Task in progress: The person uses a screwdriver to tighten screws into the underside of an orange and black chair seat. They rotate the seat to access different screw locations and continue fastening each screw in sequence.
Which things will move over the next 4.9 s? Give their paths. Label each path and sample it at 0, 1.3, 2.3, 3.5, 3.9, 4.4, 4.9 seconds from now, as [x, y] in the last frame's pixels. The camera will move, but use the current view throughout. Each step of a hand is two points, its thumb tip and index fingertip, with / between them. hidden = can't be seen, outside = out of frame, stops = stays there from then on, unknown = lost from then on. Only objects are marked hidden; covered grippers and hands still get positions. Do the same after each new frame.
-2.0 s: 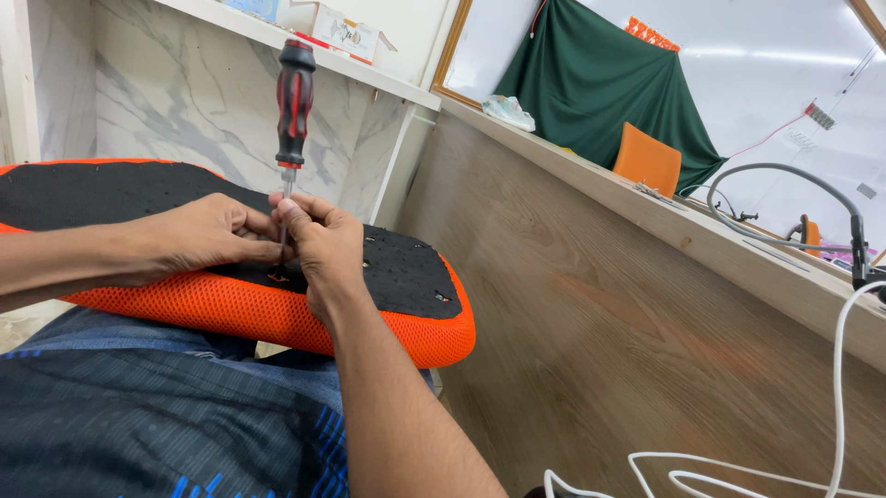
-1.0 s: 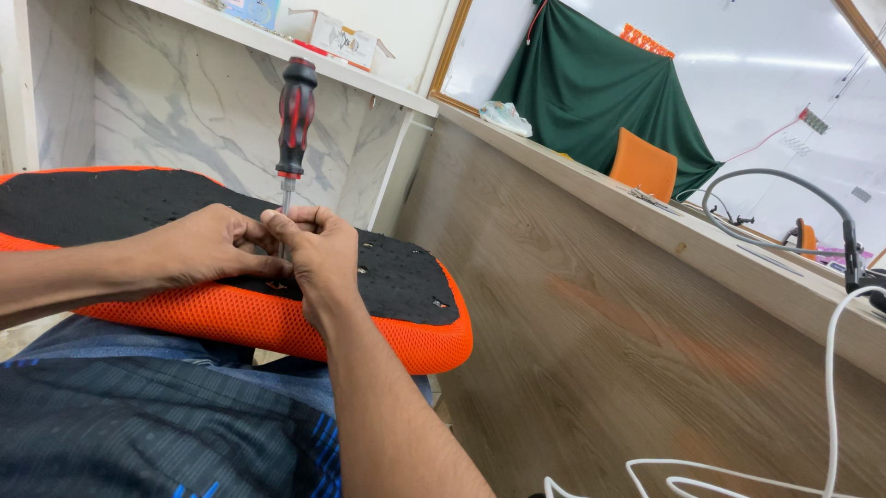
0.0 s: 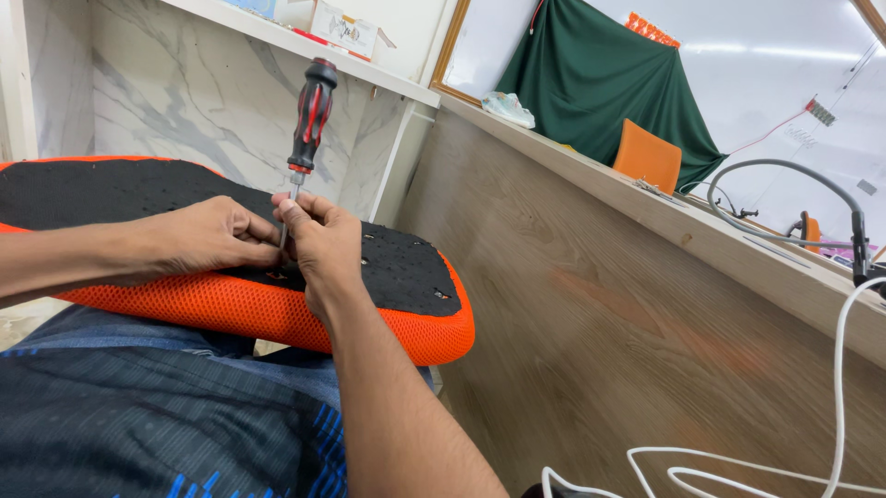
left hand: [287, 256]/[294, 261] [291, 256]/[283, 260] [290, 259]/[299, 263] [287, 267]/[276, 270] [290, 267]/[283, 273] [290, 262]/[293, 265] [289, 263]/[296, 266]
right hand: [281, 199]/[277, 197] [277, 201]/[283, 204] [286, 199]/[280, 199] [279, 201]/[284, 207] [283, 200]/[289, 210] [281, 200]/[280, 206] [290, 201]/[281, 208]

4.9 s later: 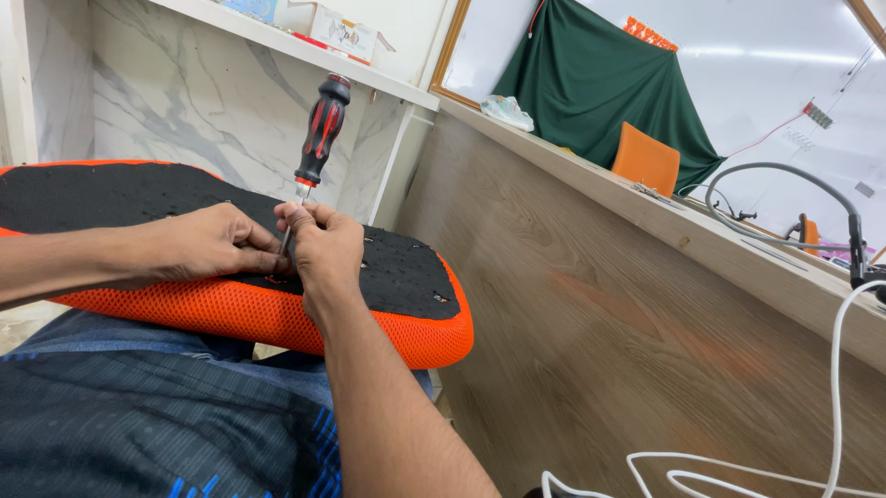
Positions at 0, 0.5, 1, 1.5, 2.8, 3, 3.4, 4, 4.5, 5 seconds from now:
red and black screwdriver: [313, 159] [314, 160] [314, 160] [441, 222] [428, 207] [434, 241] [444, 273] [417, 188] [370, 181] [376, 183]
left hand: [287, 266]/[294, 269] [289, 268]/[292, 269] [289, 267]/[294, 268] [284, 262]/[275, 265] [100, 322]/[186, 254] [178, 373]/[232, 279] [270, 398]/[321, 308] [274, 265]/[294, 273] [285, 249]/[317, 246] [323, 256]/[331, 271]
right hand: [288, 204]/[279, 211] [304, 186]/[295, 186] [294, 195]/[292, 206] [427, 235]/[414, 250] [388, 239]/[403, 253] [390, 273]/[415, 274] [388, 280]/[413, 288] [411, 204]/[378, 224] [354, 208]/[351, 195] [359, 216]/[364, 197]

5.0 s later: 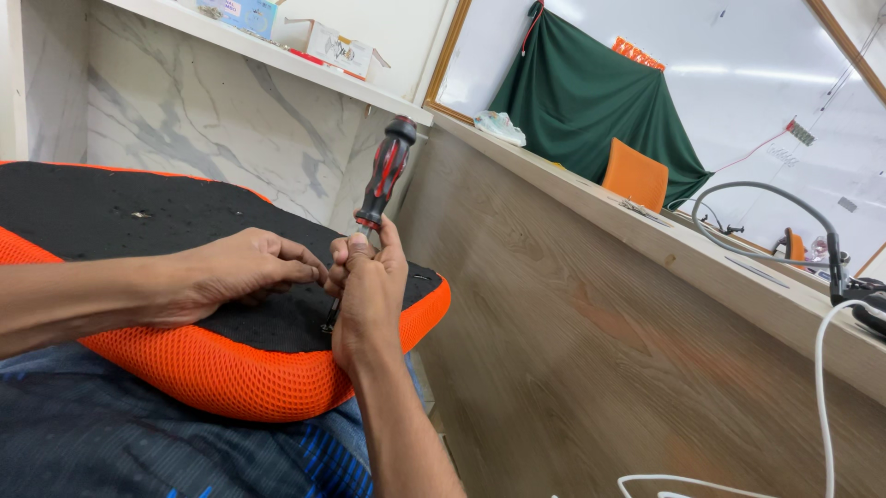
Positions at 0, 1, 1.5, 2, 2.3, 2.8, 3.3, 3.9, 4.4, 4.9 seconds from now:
red and black screwdriver: [375, 199] [363, 195] [373, 203] [362, 201] [337, 194] [366, 198] [362, 196] [359, 196] [349, 193] [345, 192]
left hand: [322, 271]/[329, 285] [320, 305]/[327, 308] [335, 321]/[333, 325] [331, 316]/[322, 316] [337, 315]/[328, 310] [339, 316]/[326, 315] [337, 316]/[329, 321] [335, 315]/[328, 318] [335, 320]/[326, 323] [338, 325]/[325, 324]
right hand: [358, 232]/[363, 213] [353, 212]/[351, 208] [374, 216]/[339, 225] [333, 234]/[332, 225] [324, 239]/[325, 234] [330, 251]/[327, 251] [341, 250]/[335, 249] [335, 250]/[330, 251] [338, 249]/[327, 253] [343, 249]/[331, 248]

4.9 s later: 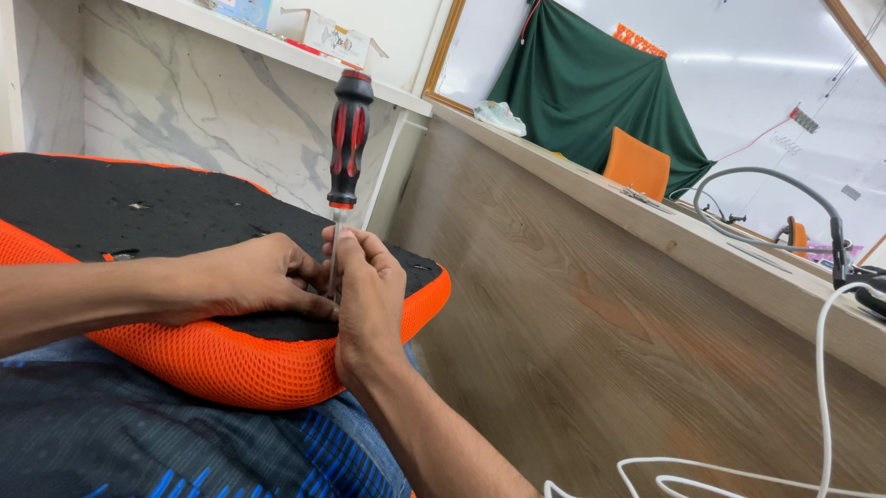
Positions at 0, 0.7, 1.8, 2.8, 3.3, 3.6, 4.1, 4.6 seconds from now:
red and black screwdriver: [343, 180] [368, 184] [380, 186] [369, 178] [354, 174] [366, 179] [369, 177] [382, 185]
left hand: [337, 314]/[325, 313] [333, 307]/[342, 304] [335, 313]/[339, 311] [333, 312]/[337, 305] [334, 317]/[335, 312] [333, 318]/[331, 310] [337, 317]/[336, 315] [337, 316]/[335, 316]

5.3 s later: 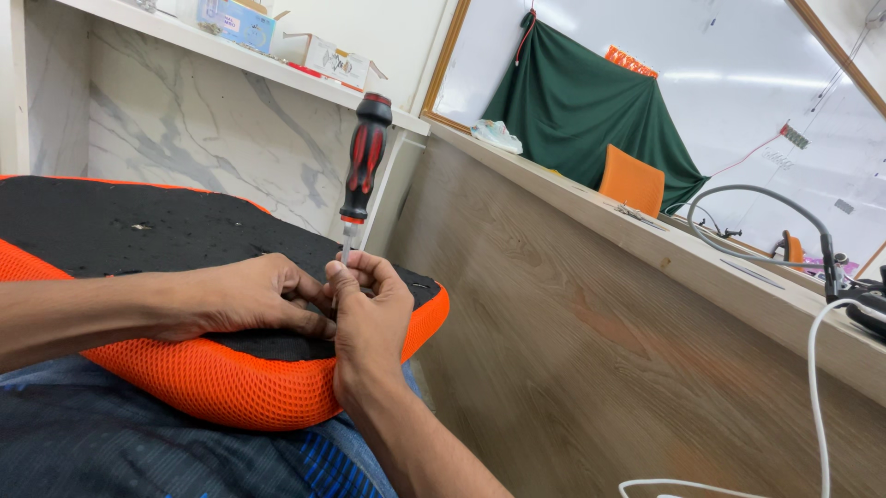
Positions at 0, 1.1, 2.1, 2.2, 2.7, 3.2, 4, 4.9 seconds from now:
red and black screwdriver: [357, 195] [379, 201] [379, 200] [374, 197] [369, 195] [377, 195] [369, 189] [364, 187]

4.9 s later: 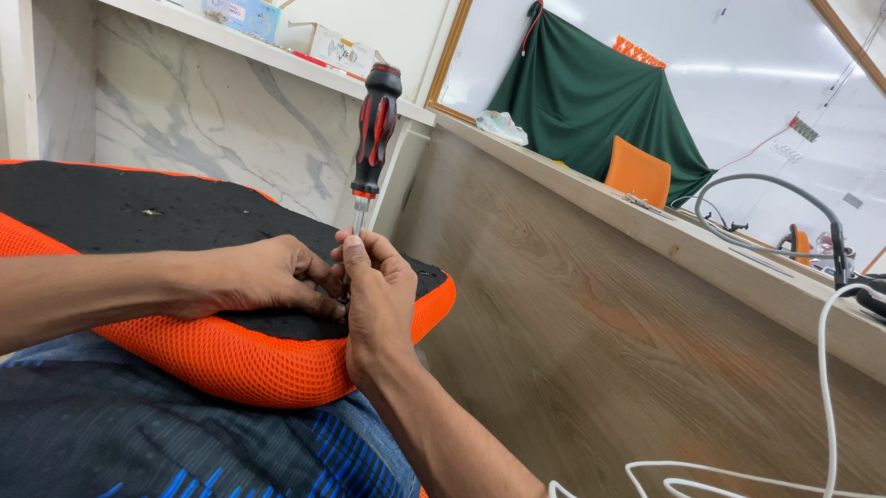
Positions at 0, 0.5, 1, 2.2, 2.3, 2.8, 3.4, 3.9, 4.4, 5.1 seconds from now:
red and black screwdriver: [368, 169] [373, 169] [385, 174] [369, 167] [381, 171] [389, 173] [380, 168] [374, 165] [376, 162] [355, 160]

